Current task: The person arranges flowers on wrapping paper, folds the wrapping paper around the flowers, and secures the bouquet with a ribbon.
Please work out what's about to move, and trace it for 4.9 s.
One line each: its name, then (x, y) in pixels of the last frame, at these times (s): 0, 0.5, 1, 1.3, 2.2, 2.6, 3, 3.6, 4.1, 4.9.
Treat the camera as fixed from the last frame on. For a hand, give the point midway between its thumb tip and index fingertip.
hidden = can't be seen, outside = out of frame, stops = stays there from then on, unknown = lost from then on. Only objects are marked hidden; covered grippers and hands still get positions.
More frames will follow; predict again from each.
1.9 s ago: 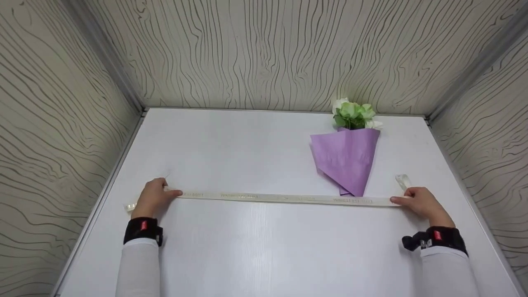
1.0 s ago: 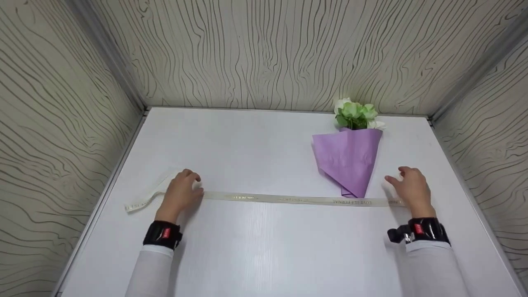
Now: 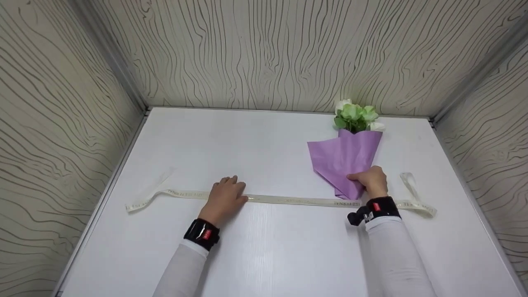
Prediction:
flower bouquet in purple wrapping paper: (352, 152) (351, 151) (347, 150) (342, 148) (317, 135) (311, 133) (298, 135) (289, 148) (289, 171) (287, 185)
left hand: (252, 199) (253, 201) (253, 200) (255, 195) (297, 170) (293, 167) (295, 170) (289, 178) (288, 202) (283, 208)
right hand: (363, 183) (361, 181) (354, 177) (349, 173) (319, 169) (310, 169) (303, 175) (303, 179) (303, 198) (306, 208)

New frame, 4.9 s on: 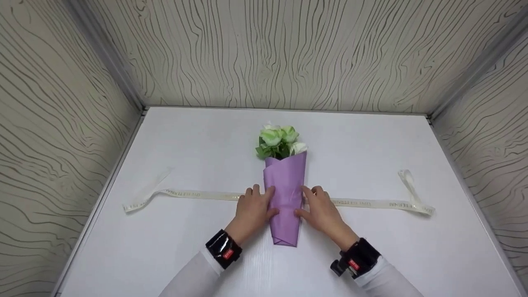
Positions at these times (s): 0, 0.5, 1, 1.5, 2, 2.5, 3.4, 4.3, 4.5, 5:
flower bouquet in purple wrapping paper: (285, 184) (284, 182) (282, 169) stops
cream ribbon with gold lettering: (285, 200) (284, 196) (283, 181) (283, 182) (283, 181) (283, 182) (282, 182) (282, 182) (282, 184) (283, 189)
left hand: (281, 206) (283, 209) (284, 196) (284, 195) (280, 196) (278, 196) (235, 197) (195, 204) (193, 204) (191, 199)
right hand: (305, 206) (300, 212) (300, 196) (300, 196) (301, 196) (298, 199) (335, 196) (370, 199) stops

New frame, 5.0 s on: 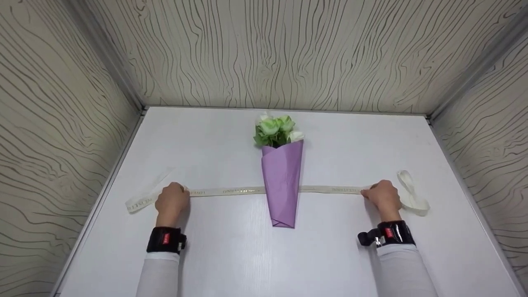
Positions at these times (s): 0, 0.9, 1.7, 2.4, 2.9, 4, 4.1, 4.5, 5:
left hand: (191, 200) (202, 175) (206, 174) (206, 174) (205, 172) (208, 161) (210, 159) (222, 150) (248, 139)
right hand: (371, 199) (364, 178) (359, 179) (355, 178) (360, 162) (390, 159) (391, 157) (382, 150) (355, 134)

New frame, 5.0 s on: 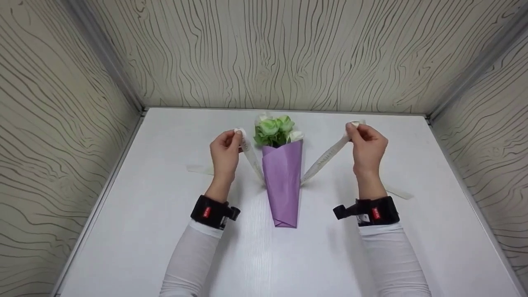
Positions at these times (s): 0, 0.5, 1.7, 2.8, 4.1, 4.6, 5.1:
cream ribbon with gold lettering: (283, 184) (304, 172) (290, 162) (289, 156) stops
left hand: (247, 139) (279, 142) (294, 160) (285, 159) (283, 160) (278, 161) (288, 169)
right hand: (355, 134) (318, 135) (296, 145) (302, 156) stops

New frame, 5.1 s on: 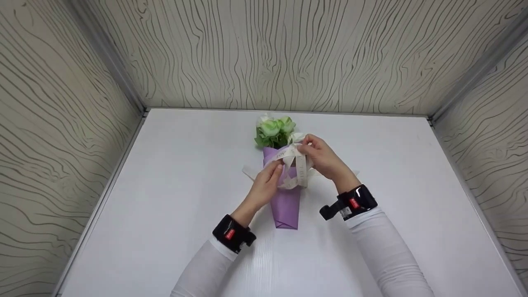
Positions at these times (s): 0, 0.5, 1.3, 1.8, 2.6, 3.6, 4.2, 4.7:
cream ribbon with gold lettering: (292, 155) (293, 155) (291, 154) (286, 155) (285, 159) (284, 179) stops
left hand: (289, 170) (290, 175) (274, 162) (253, 161) (232, 162) (207, 180) (197, 187) (189, 189)
right hand: (307, 156) (307, 156) (320, 163) (333, 159) (353, 158) (368, 183) (373, 190) (388, 186)

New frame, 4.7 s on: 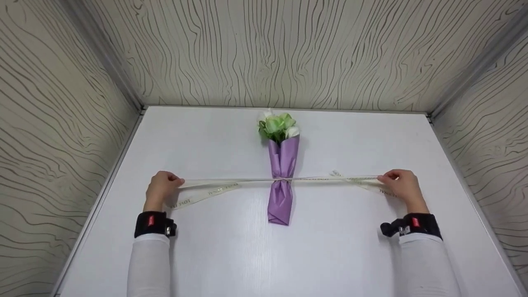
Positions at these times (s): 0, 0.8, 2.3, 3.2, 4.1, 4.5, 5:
left hand: (188, 188) (184, 192) (214, 177) (245, 194) (268, 186) (279, 175) (283, 170)
right hand: (388, 184) (395, 186) (360, 175) (333, 193) stops

